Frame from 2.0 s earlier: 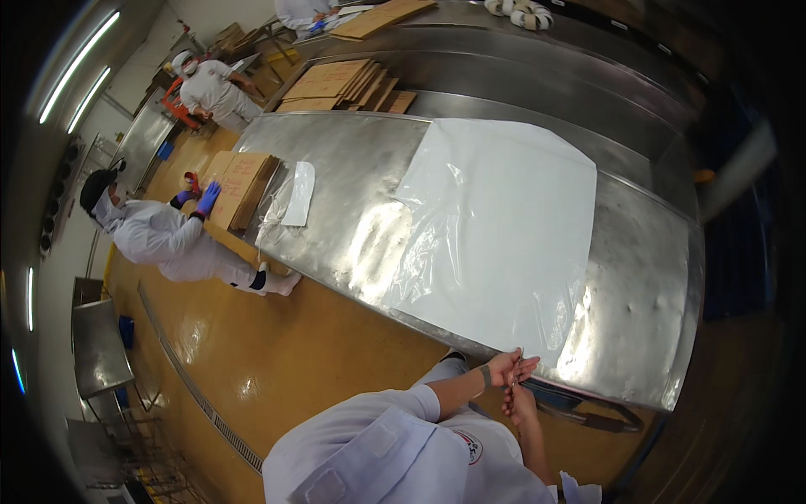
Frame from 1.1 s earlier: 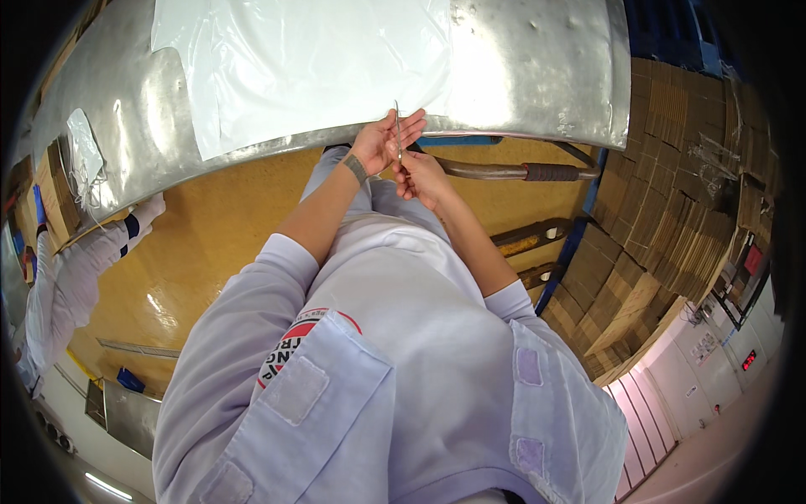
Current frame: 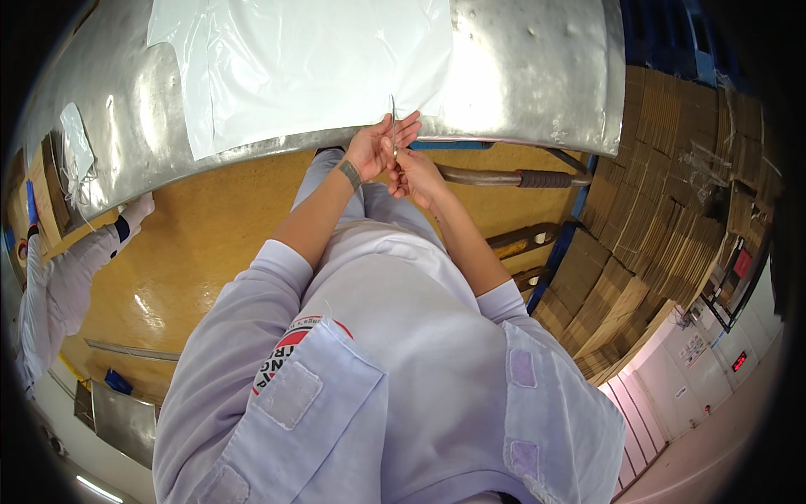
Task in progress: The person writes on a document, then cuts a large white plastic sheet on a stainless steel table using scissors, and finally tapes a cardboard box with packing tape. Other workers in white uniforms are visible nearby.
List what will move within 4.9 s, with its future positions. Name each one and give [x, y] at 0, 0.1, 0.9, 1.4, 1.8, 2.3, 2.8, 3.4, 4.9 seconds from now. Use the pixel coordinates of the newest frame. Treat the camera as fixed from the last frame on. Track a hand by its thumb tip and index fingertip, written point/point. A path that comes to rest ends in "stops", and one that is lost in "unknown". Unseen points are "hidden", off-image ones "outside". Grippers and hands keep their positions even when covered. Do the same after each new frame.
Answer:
metal scissors: [394, 131] [395, 130] [396, 100] [398, 71] [400, 48] [400, 18] outside outside outside
large white plastic sheet: [309, 63] [309, 63] [314, 56] [311, 44] [305, 26] [306, 21] [304, 21] [303, 10] outside
left hand: [388, 114]/[412, 117] [388, 114]/[412, 117] [388, 123]/[393, 135] [389, 120]/[404, 119] [391, 120]/[411, 122] [390, 120]/[411, 123] [390, 120]/[412, 125] [407, 94]/[405, 102] [435, 27]/[445, 4]
right hand: [388, 139]/[395, 167] [389, 139]/[395, 167] [388, 111]/[397, 139] [390, 83]/[399, 108] [389, 57]/[403, 85] [394, 29]/[399, 51] [395, 0]/[399, 19] outside/[411, 9] outside

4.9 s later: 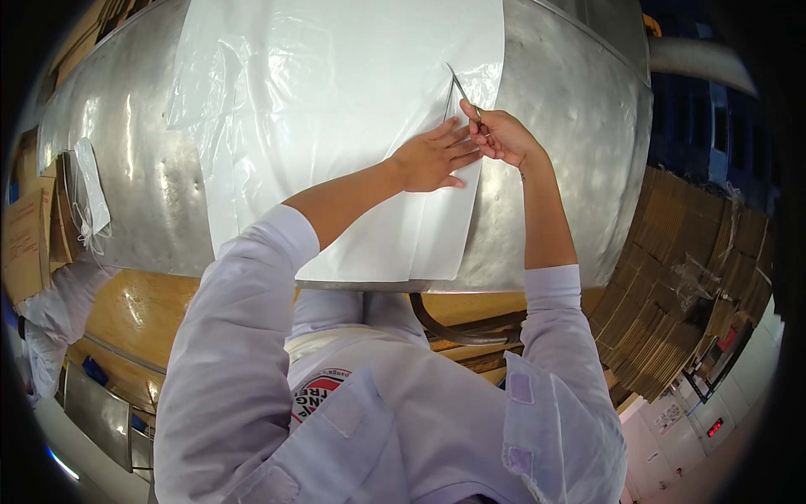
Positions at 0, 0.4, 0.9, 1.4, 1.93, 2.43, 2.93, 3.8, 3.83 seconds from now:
metal scissors: [465, 97] [465, 84] [469, 67] [464, 57] [442, 29] [436, 24] [400, 12] [330, 7] [327, 7]
large white plastic sheet: [346, 120] [345, 118] [340, 113] [341, 102] [330, 104] [330, 98] [324, 103] [343, 116] [343, 116]
left hand: [465, 186]/[481, 155] [465, 185]/[484, 154] [476, 173]/[488, 148] [475, 138]/[491, 106] [479, 134]/[493, 106] [472, 105]/[486, 84] [473, 105]/[488, 84] [481, 109]/[495, 86] unknown
right hand: [465, 102]/[479, 130] [466, 89]/[481, 118] [475, 74]/[499, 96] [475, 67]/[497, 81] [459, 39]/[480, 43] [458, 33]/[475, 33] [429, 17]/[440, 14] [347, 4]/outside [346, 4]/outside

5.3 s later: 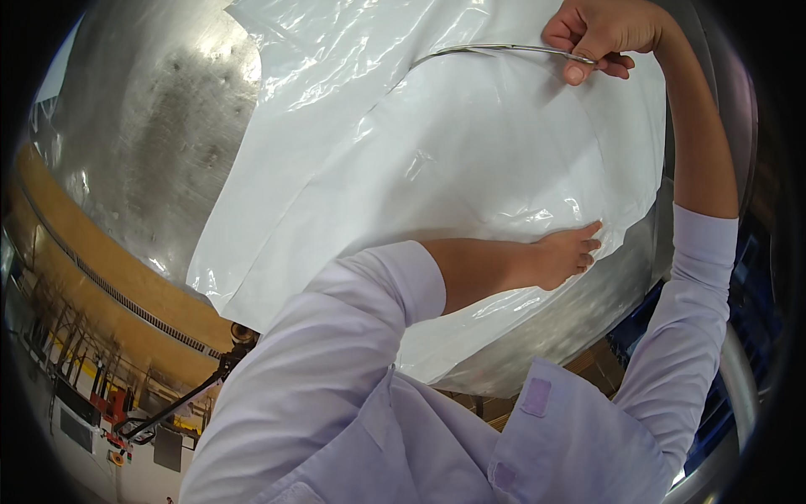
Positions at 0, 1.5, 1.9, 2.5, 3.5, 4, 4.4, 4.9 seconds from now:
metal scissors: [516, 48] [482, 472] [441, 480] [397, 485] [373, 455] [449, 429] [426, 374] [378, 414]
large white plastic sheet: [435, 157] [516, 389] [516, 389] [516, 389] [660, 304] outside [431, 437] [464, 435]
left hand: [566, 278]/[584, 265] [398, 136]/[399, 106] unknown
right hand: [567, 83]/[594, 64] [485, 471]/[473, 467] [437, 474]/[430, 468] [385, 482]/[366, 475] [373, 454]/[360, 452] [426, 437]/[424, 419] [389, 385]/[412, 374] [373, 428]/[378, 417]

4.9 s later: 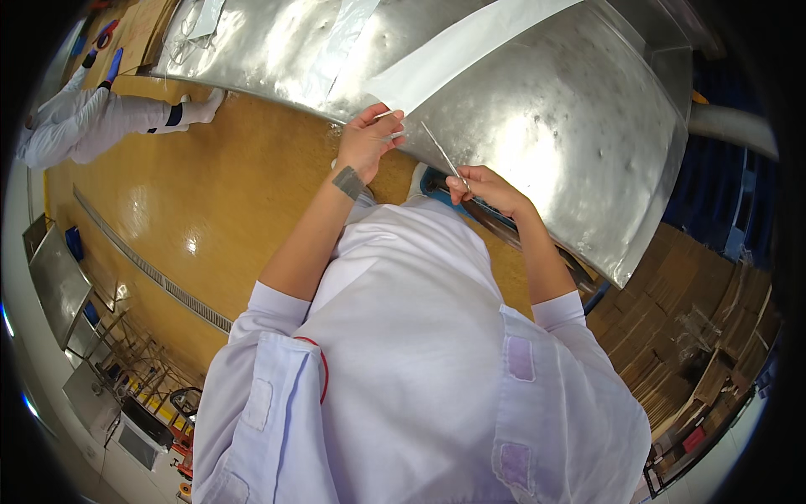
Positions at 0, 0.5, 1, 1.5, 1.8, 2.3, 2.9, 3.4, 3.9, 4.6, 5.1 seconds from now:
metal scissors: [447, 159] [424, 134] [410, 132] [399, 122] [362, 95] [378, 96] [437, 123] [427, 187] [441, 130] [493, 128] [450, 155]
large white plastic sheet: [472, 40] [467, 43] [477, 38] [487, 31] outside outside outside outside outside outside outside
small narrow white plastic strip: hidden hidden hidden [377, 120] [364, 124] hidden hidden hidden hidden outside outside
left hand: [400, 115]/[390, 109] [397, 118]/[386, 108] [396, 132]/[380, 114] [398, 148]/[390, 120] [373, 162]/[377, 128] outside [404, 98]/[395, 73] [435, 89]/[432, 86] [420, 100]/[415, 106] [451, 101]/[453, 112] [466, 87]/[467, 91]
right hand: [446, 176]/[455, 189] [424, 152]/[445, 168] [415, 150]/[437, 166] [404, 135]/[423, 153] [372, 112]/[394, 129] [371, 104]/[385, 128] [421, 131]/[416, 159] [419, 188]/[414, 211] [421, 114]/[439, 123] [460, 138]/[474, 145] [445, 167]/[400, 180]

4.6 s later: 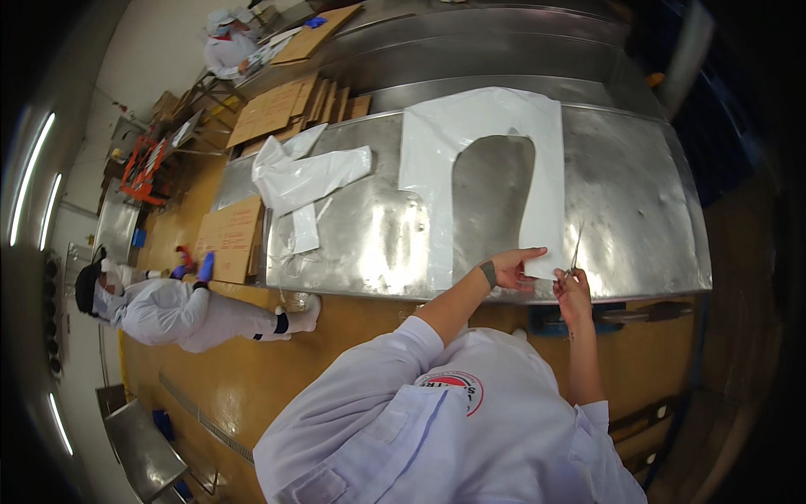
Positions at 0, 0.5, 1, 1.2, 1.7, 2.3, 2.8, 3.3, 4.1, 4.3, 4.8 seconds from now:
metal scissors: [576, 252] [568, 284] [560, 283] [565, 279] [545, 280] [550, 274] [546, 288] [543, 314] [531, 305] [538, 309] [514, 321]
large white plastic sheet: [485, 113] [517, 131] [523, 133] [526, 133] [502, 116] [477, 113] [465, 116] [462, 112] [522, 163] [523, 166] [486, 184]
left hand: [544, 250]/[545, 257] [551, 235]/[550, 237] [553, 234]/[552, 236] [554, 239]/[553, 239] [545, 246]/[546, 252] [555, 251]/[558, 250] [557, 265]/[563, 258] [555, 286]/[558, 269] [547, 269]/[550, 259] [550, 275]/[553, 265] [523, 295]/[527, 288]
right hand: [560, 272]/[570, 271] [570, 294]/[545, 318] [569, 296]/[535, 321] [574, 291]/[540, 314] [548, 283]/[527, 304] [556, 282]/[531, 296] [529, 310]/[518, 306] [511, 317]/[514, 295] [518, 329]/[503, 327] [520, 334]/[507, 337] [518, 349]/[471, 346]

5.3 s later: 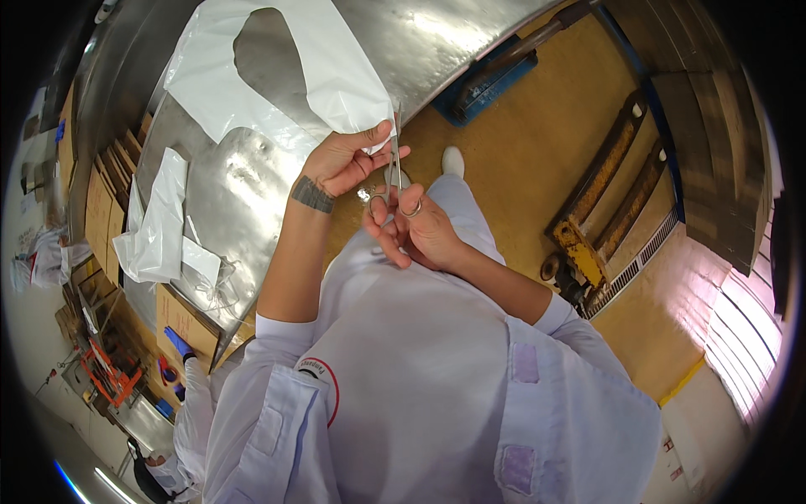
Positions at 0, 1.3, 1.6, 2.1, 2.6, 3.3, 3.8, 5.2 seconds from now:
metal scissors: [395, 157] [349, 168] [297, 175] [248, 177] [224, 135] [222, 18] [218, 6] outside
large white plastic sheet: [220, 38] [224, 53] [200, 77] [185, 111] [172, 114] [176, 61] [179, 61] [138, 173]
left hand: [383, 122]/[389, 120] [331, 166]/[343, 160] [289, 197]/[295, 183] [248, 234]/[244, 229] [219, 263]/[215, 252] [212, 300]/[204, 286] [202, 388]/[192, 365] [193, 466]/[183, 456]
right hand: [401, 188]/[386, 223] [374, 173]/[340, 218] [323, 181]/[289, 221] [270, 171]/[245, 207] [237, 120]/[216, 153] [231, 1]/[212, 36] outside/[208, 18] outside

